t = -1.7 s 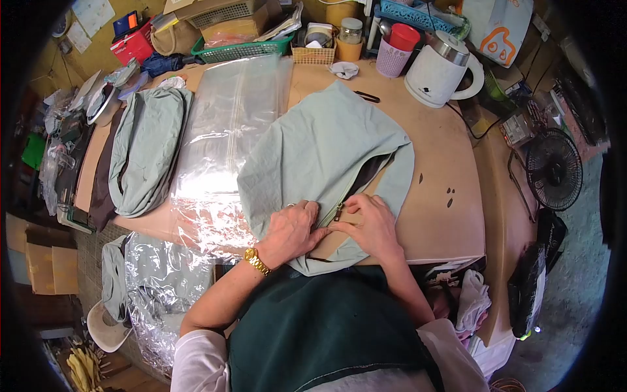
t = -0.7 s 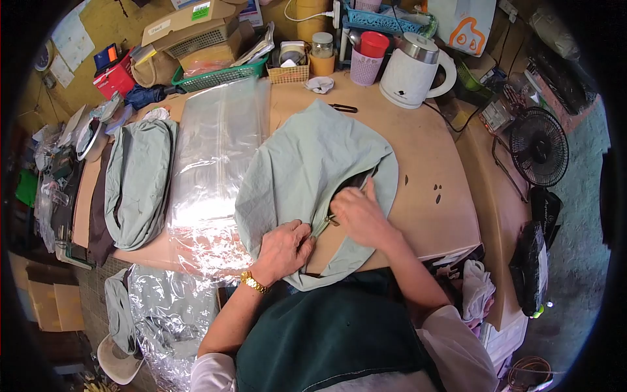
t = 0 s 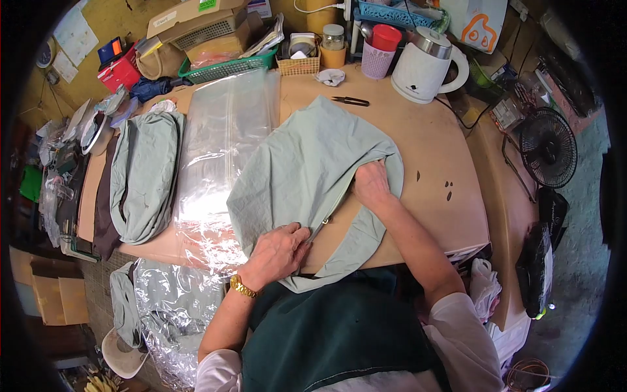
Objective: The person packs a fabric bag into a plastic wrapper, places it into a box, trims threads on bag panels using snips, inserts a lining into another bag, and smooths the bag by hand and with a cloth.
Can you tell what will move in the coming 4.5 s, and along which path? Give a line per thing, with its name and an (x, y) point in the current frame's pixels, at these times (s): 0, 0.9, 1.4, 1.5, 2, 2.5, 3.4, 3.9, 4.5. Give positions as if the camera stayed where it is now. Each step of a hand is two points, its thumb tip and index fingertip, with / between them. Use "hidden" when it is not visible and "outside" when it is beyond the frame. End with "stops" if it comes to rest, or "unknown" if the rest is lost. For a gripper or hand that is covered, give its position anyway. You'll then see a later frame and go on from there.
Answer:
pale green fabric shoulder bag: (309, 176) (310, 177) (307, 176) (306, 175) (306, 175) (308, 176) (324, 202) (313, 201) (326, 191)
right hand: (352, 176)/(347, 155) (324, 222)/(329, 218) (324, 226)/(327, 212) (325, 224)/(326, 210) (316, 230)/(322, 211) (322, 218)/(324, 212) (427, 217)/(432, 211) (375, 133)/(374, 135) (353, 198)/(351, 169)

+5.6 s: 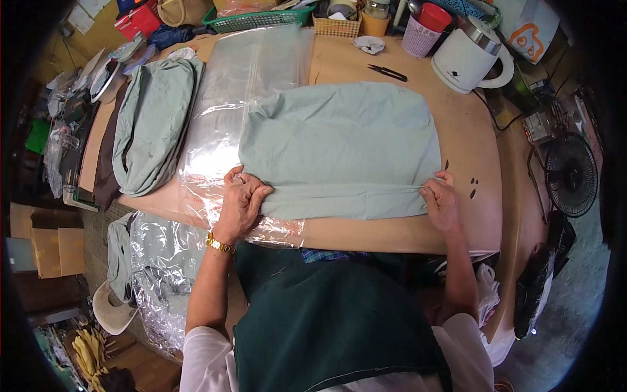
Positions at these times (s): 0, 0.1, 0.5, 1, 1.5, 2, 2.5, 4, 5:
pale green fabric shoulder bag: (339, 149) (339, 150) (349, 140) (350, 140) (349, 151) (377, 52) (349, 158) (350, 178) (405, 166)
left hand: (270, 188)/(265, 193) (268, 189)/(264, 195) (295, 192)/(289, 164) (280, 105)/(273, 88) (272, 90)/(270, 90) (225, 139)/(228, 127) (268, 200)/(255, 174) (240, 185)/(240, 192) (303, 158)/(291, 145)
right hand: (421, 188)/(425, 194) (420, 188)/(425, 198) (421, 190)/(429, 193) (416, 102)/(418, 99) (437, 107)/(440, 107) (508, 146)/(514, 145) (431, 201)/(444, 186) (455, 179)/(456, 180) (334, 172)/(344, 153)

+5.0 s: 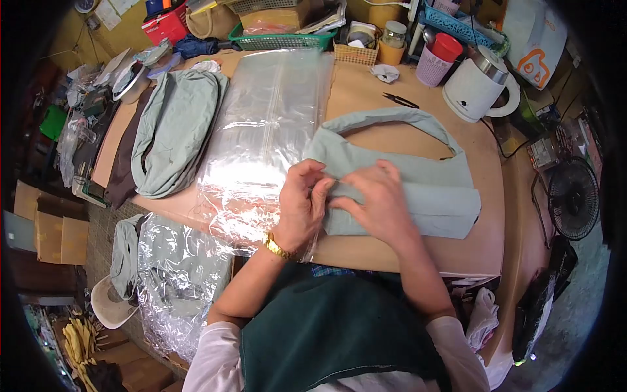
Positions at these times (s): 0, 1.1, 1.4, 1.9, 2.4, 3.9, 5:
pale green fabric shoulder bag: (411, 191) (412, 193) (420, 192) (414, 194) (383, 192) (402, 195) (375, 182)
left hand: (320, 178)/(310, 166) (320, 182)/(316, 180) (312, 194)/(303, 184) (327, 203)/(304, 174) (288, 175)/(289, 182) (396, 221)/(400, 186) (298, 219)/(307, 193)
right hand: (348, 193)/(357, 176) (343, 171)/(352, 177) (358, 167)/(365, 174) (336, 181)/(336, 177) (462, 214)/(461, 211) (442, 234)/(463, 220) (448, 239)/(450, 225)

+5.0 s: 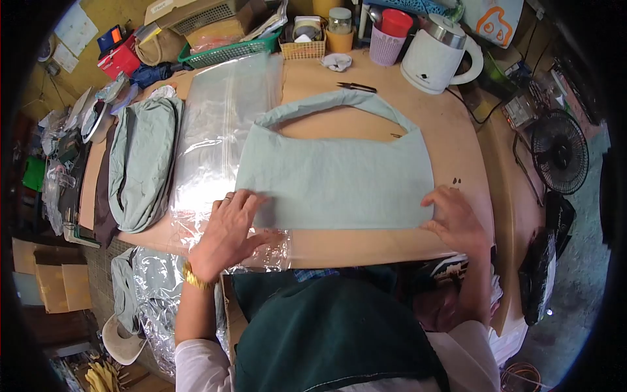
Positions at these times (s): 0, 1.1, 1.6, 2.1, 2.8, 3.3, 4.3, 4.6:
pale green fabric shoulder bag: (335, 178) (334, 199) (333, 203) (332, 196) (332, 205) (333, 205) (329, 205) (329, 209)
small white cloth: (336, 62) (336, 62) (336, 62) (334, 62) (376, 130) (336, 165) (327, 174) (335, 99)
left hand: (265, 230)/(268, 203) (279, 194)/(262, 163) (329, 227)/(316, 188) (329, 213)/(318, 177) (337, 222)/(323, 185) (346, 224)/(331, 182) (342, 221)/(327, 181) unknown
right hand: (426, 222)/(426, 207) (368, 226)/(379, 185) (385, 212)/(389, 180) (339, 64)/(342, 60) (344, 102)/(354, 109) (352, 177)/(348, 172) (336, 171)/(332, 170) (339, 103)/(337, 98)

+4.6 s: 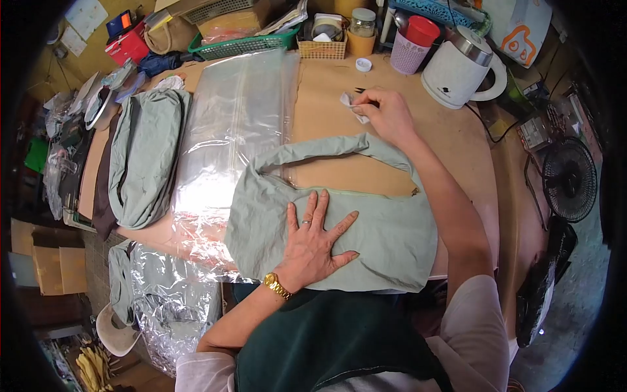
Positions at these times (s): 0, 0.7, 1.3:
right hand: (360, 114)/(357, 108) (346, 201)/(344, 195) (350, 185)/(354, 186)

